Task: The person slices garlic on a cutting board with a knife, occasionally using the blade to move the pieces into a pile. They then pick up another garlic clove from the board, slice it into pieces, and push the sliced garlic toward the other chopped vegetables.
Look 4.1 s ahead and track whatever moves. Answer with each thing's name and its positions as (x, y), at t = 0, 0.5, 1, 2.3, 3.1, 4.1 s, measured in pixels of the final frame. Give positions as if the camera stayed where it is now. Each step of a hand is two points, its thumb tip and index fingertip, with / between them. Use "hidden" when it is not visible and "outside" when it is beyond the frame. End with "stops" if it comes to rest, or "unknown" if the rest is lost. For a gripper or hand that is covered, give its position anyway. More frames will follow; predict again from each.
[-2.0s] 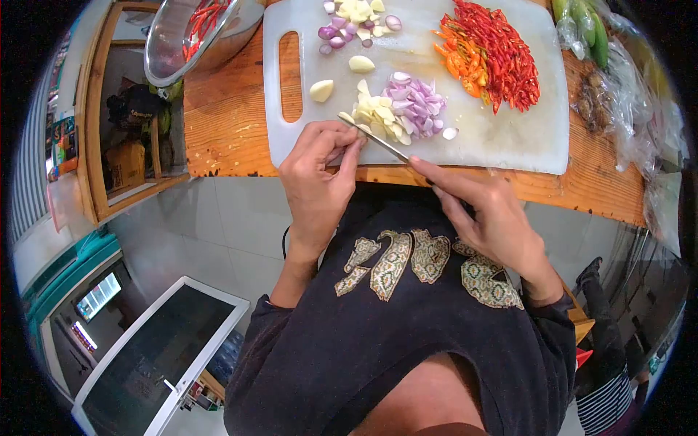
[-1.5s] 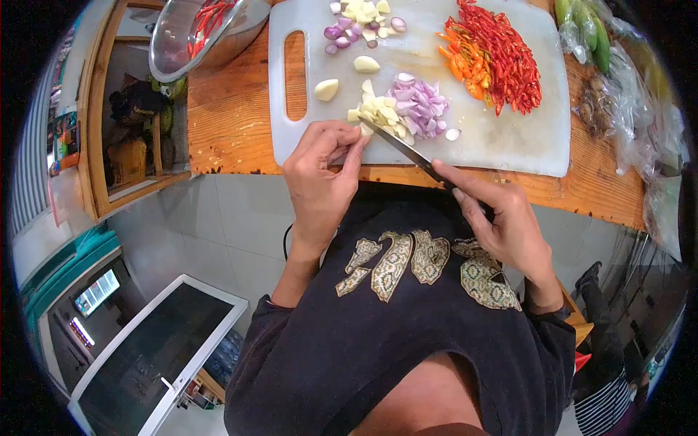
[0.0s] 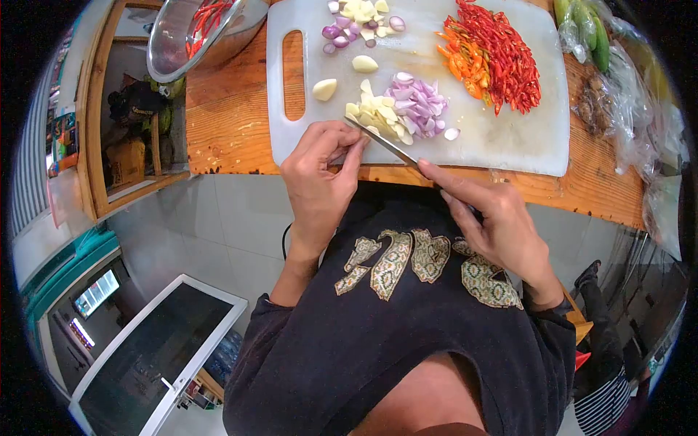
black-handled kitchen knife: (410, 161) (418, 168) (455, 158) (420, 171) (452, 165) (411, 158)
partly sliced garlic clove: (362, 133) (354, 138) hidden (346, 134) hidden (340, 136)
left hand: (362, 140)/(357, 133) (352, 142)/(347, 132) (394, 146)/(398, 125) (343, 148)/(344, 137) (361, 112)/(363, 100) (336, 146)/(331, 128)
right hand: (449, 202)/(424, 160) (454, 208)/(431, 171) (480, 191)/(473, 145) (453, 217)/(435, 172) (474, 209)/(469, 168) (443, 205)/(425, 157)

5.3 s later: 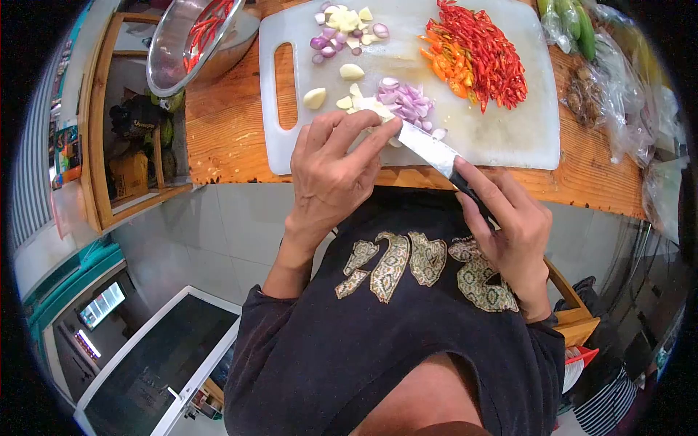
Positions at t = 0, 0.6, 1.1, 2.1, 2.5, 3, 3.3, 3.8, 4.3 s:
black-handled kitchen knife: (445, 161) (473, 172) (402, 171) (394, 169) (404, 173) (395, 164) (403, 173) (398, 165) (387, 161)
left hand: (370, 147)/(395, 120) (359, 127)/(351, 118) (341, 143)/(338, 134) stops
right hand: (469, 198)/(461, 160) (504, 213)/(497, 176) (437, 215)/(413, 174) (434, 217)/(404, 173) (444, 219)/(416, 175) (435, 207)/(406, 163) (446, 210)/(416, 176) (436, 203)/(410, 165) (428, 201)/(399, 163)

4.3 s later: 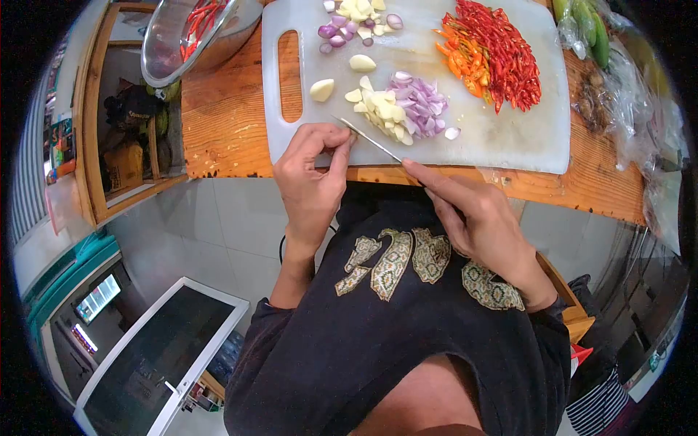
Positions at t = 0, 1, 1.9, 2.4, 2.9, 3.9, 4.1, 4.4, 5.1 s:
black-handled kitchen knife: (398, 159) (408, 161) (407, 164) (395, 160) (413, 165) (408, 167) (401, 163) (413, 159) (400, 165)
right hand: (438, 202)/(411, 162) (445, 202)/(420, 163) (446, 201)/(424, 165) (433, 197)/(409, 159) (449, 202)/(427, 166) (446, 204)/(422, 165) (439, 201)/(415, 162) (449, 197)/(430, 163) (439, 200)/(415, 163)

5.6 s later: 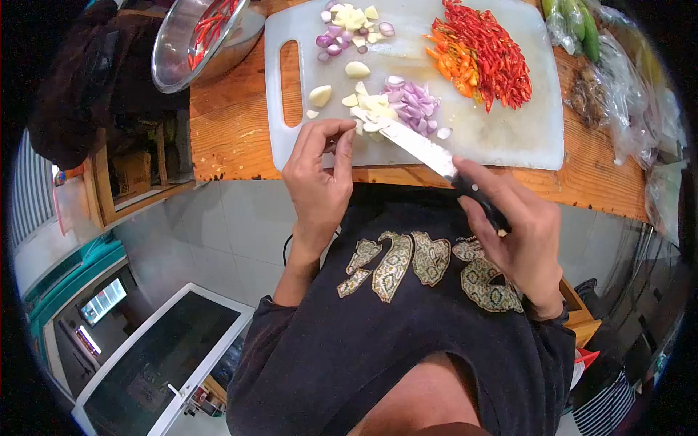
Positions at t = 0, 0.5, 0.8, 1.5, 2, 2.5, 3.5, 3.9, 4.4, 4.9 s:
black-handled kitchen knife: (445, 166) (463, 170) (509, 169) (419, 177) (383, 165) (448, 173) (410, 161) (409, 166) (399, 159) (396, 160)
peeled garlic clove: (320, 96) (320, 96) (320, 96) (320, 96) (298, 111) (346, 116) (333, 136) (349, 134) stops
left hand: (353, 133)/(347, 125) (389, 127)/(392, 112) (359, 112)/(355, 98) (325, 131)/(327, 117) (302, 122)/(294, 100) (348, 129)/(349, 100) (334, 148)/(330, 126) (346, 142)/(344, 127) stops
right hand: (470, 202)/(459, 162) (486, 205)/(487, 177) (524, 205)/(529, 176) (456, 210)/(441, 182) (412, 198)/(396, 162) (479, 216)/(469, 180) (443, 199)/(422, 162) (450, 212)/(424, 170) (436, 201)/(411, 160) (435, 202)/(407, 163)

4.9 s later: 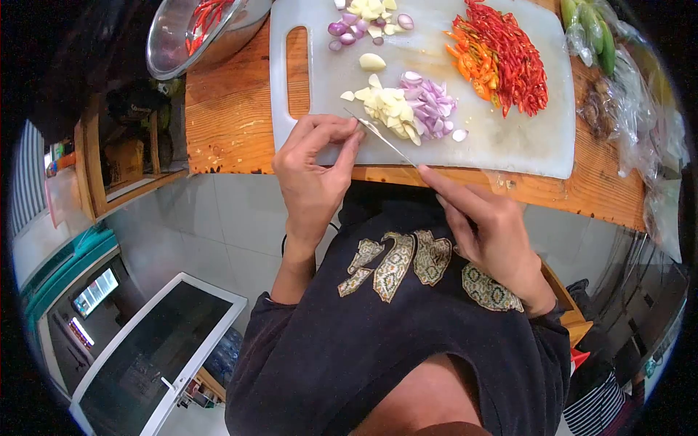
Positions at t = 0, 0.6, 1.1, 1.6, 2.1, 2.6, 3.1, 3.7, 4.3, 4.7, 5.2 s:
black-handled kitchen knife: (410, 161) (416, 165) (415, 163) (410, 158) (401, 152) (399, 152) (410, 159) (407, 158) (450, 153) (468, 157) (489, 173)
left hand: (355, 133)/(352, 120) (354, 135)/(351, 122) (356, 134)/(351, 124) (355, 134)/(349, 122) (355, 134)/(349, 122) (354, 134)/(349, 124) (351, 135)/(347, 126) (353, 134)/(349, 127) (389, 143)/(388, 117) (402, 132)/(418, 121) (414, 132)/(433, 119)
right hand: (447, 206)/(422, 166) (451, 211)/(429, 168) (452, 206)/(431, 167) (446, 198)/(425, 163) (435, 185)/(414, 153) (434, 186)/(413, 153) (449, 201)/(426, 165) (439, 188)/(420, 155) (469, 183)/(473, 133) (481, 184)/(493, 136) (502, 201)/(513, 177)

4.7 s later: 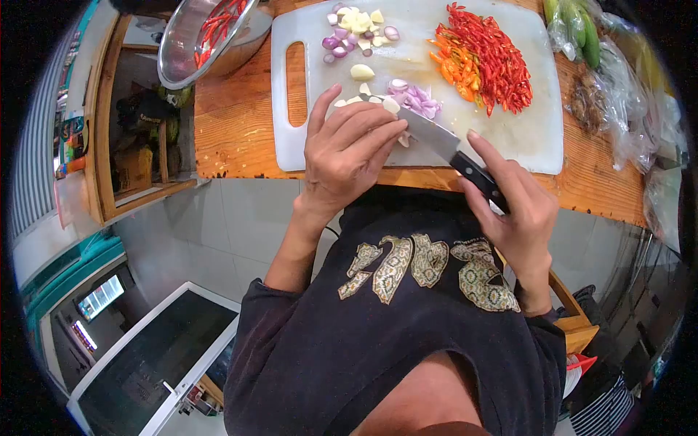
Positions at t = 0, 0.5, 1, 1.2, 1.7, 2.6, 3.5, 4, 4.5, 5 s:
black-handled kitchen knife: (450, 154) (473, 169) (511, 169) (433, 178) (417, 179) (406, 177) (403, 167) (396, 163) (396, 163) (401, 167)
peeled garlic clove: hidden hidden (337, 137) (337, 137) (338, 134) (348, 144) (352, 142) stops
left hand: (390, 135)/(402, 123) (400, 134)/(415, 120) (365, 114)/(375, 101) (312, 116)/(315, 102) (343, 143)/(335, 129) (353, 153)/(346, 139) stops
right hand: (466, 180)/(471, 131) (489, 196)/(496, 171) (531, 205)/(526, 177) (476, 220)/(458, 186) (454, 210)/(434, 176) (439, 214)/(419, 176) (443, 203)/(414, 166) (431, 206)/(405, 164) (431, 205)/(408, 164) (435, 205)/(412, 167)

